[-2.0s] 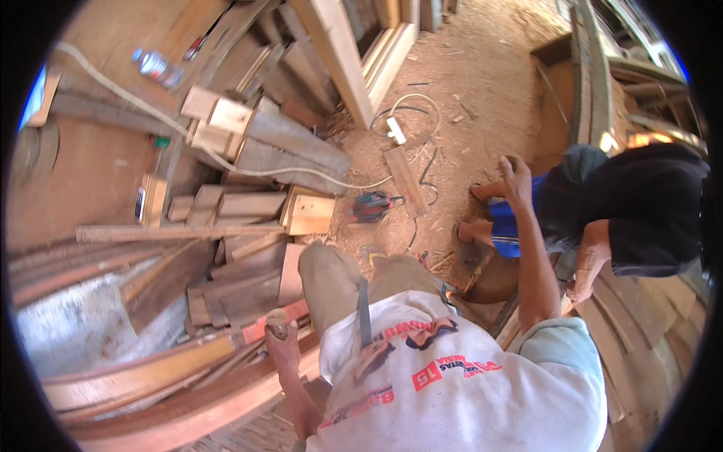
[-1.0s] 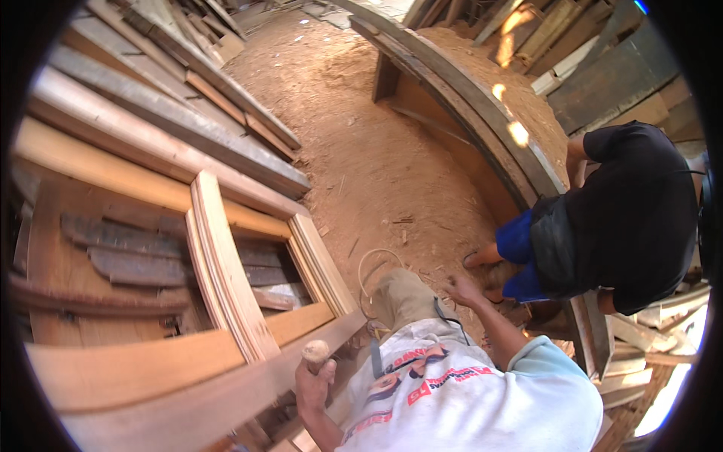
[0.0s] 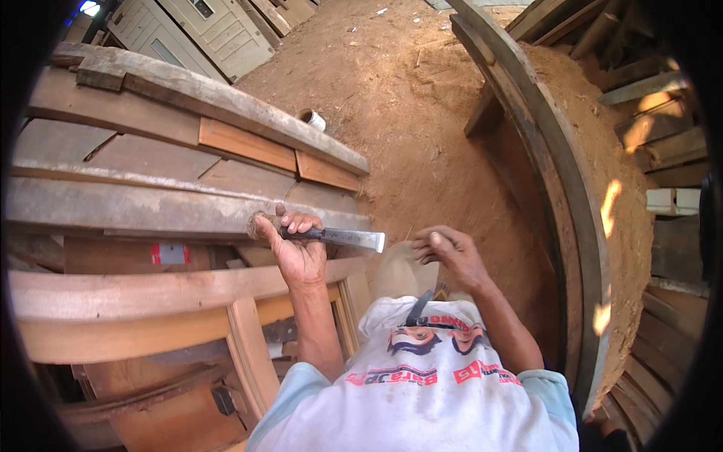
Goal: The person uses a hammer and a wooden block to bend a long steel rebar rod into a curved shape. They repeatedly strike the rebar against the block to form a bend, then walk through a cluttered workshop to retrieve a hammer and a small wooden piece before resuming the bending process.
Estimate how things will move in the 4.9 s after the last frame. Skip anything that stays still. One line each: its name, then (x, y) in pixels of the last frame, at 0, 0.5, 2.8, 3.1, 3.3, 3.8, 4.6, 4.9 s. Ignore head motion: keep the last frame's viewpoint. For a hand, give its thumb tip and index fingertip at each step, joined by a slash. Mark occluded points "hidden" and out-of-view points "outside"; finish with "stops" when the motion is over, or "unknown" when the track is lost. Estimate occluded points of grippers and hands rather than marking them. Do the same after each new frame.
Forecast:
wooden-handled chisel: (314, 234) (291, 97) outside outside outside outside outside outside
left hand: (255, 221)/(279, 210) (255, 95)/(268, 87) outside outside outside outside outside outside
right hand: (432, 237)/(419, 237) (345, 94)/(345, 108) unknown

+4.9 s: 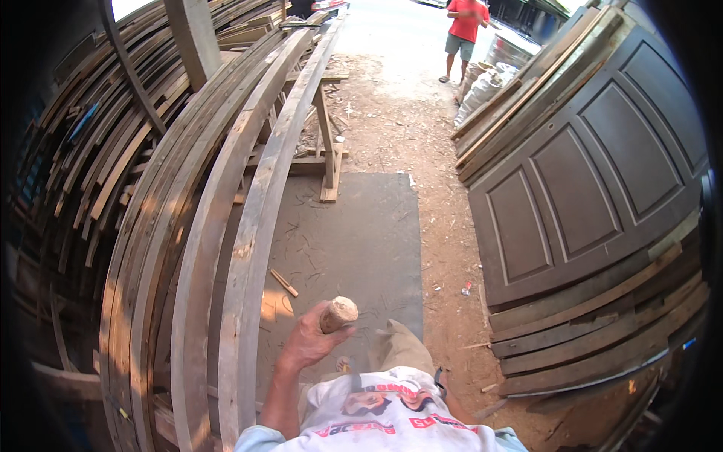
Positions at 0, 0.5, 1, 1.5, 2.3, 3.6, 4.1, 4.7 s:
wooden-handled chisel: (337, 316) (357, 172) (363, 121) (349, 78) (324, 78) (330, 80) stops
black-handled claw hammer: hidden (305, 23) (305, 23) (305, 23) (305, 23) (303, 20) (357, 24) (376, 51)
left hand: (356, 332)/(343, 314) (369, 179)/(356, 170) (372, 122)/(359, 123) (356, 77)/(346, 77) (332, 78)/(308, 77) (335, 78)/(311, 84) (334, 81)/(310, 83) (337, 80)/(317, 80)
right hand: (426, 369)/(427, 373) (429, 275)/(431, 279) (415, 177)/(416, 183) (415, 152)/(417, 157) (329, 28)/(328, 25) (309, 21)/(313, 24) (353, 41)/(351, 43) (376, 60)/(380, 63)

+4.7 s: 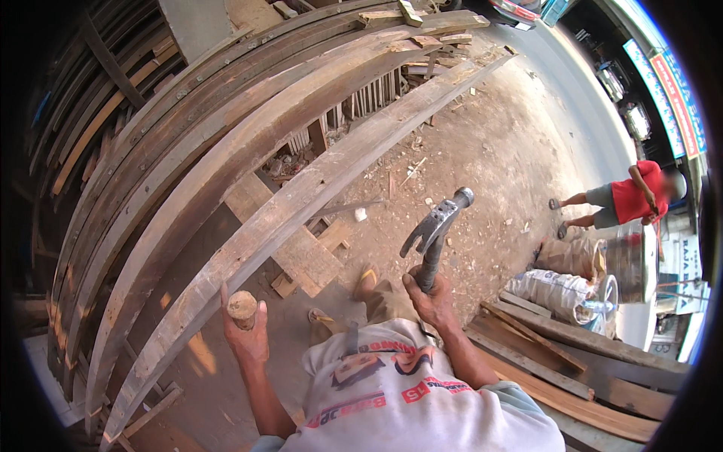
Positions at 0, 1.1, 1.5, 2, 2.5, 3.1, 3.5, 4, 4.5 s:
wooden-handled chisel: (243, 311) (463, 55) (468, 29) (469, 33) (464, 30) (467, 32) (475, 28) (474, 28) (478, 34)
black-handled claw hammer: (434, 246) (502, 190) (497, 148) (495, 125) (530, 81) (526, 87) (520, 94) (531, 95) (520, 95)
left hand: (261, 307)/(224, 284) (467, 36)/(454, 33) (487, 28)/(476, 28) (488, 36)/(476, 32) (486, 34)/(471, 28) (488, 36)/(472, 29) (485, 29)/(475, 27) (493, 33)/(476, 23) (497, 41)/(479, 27)
right hand: (406, 276)/(412, 281) (492, 202)/(492, 209) (488, 160)/(488, 166) (489, 138)/(490, 142) (526, 88)/(518, 88) (525, 88)/(514, 85) (522, 98)/(509, 96) (528, 103)/(520, 101) (517, 102)/(510, 104)

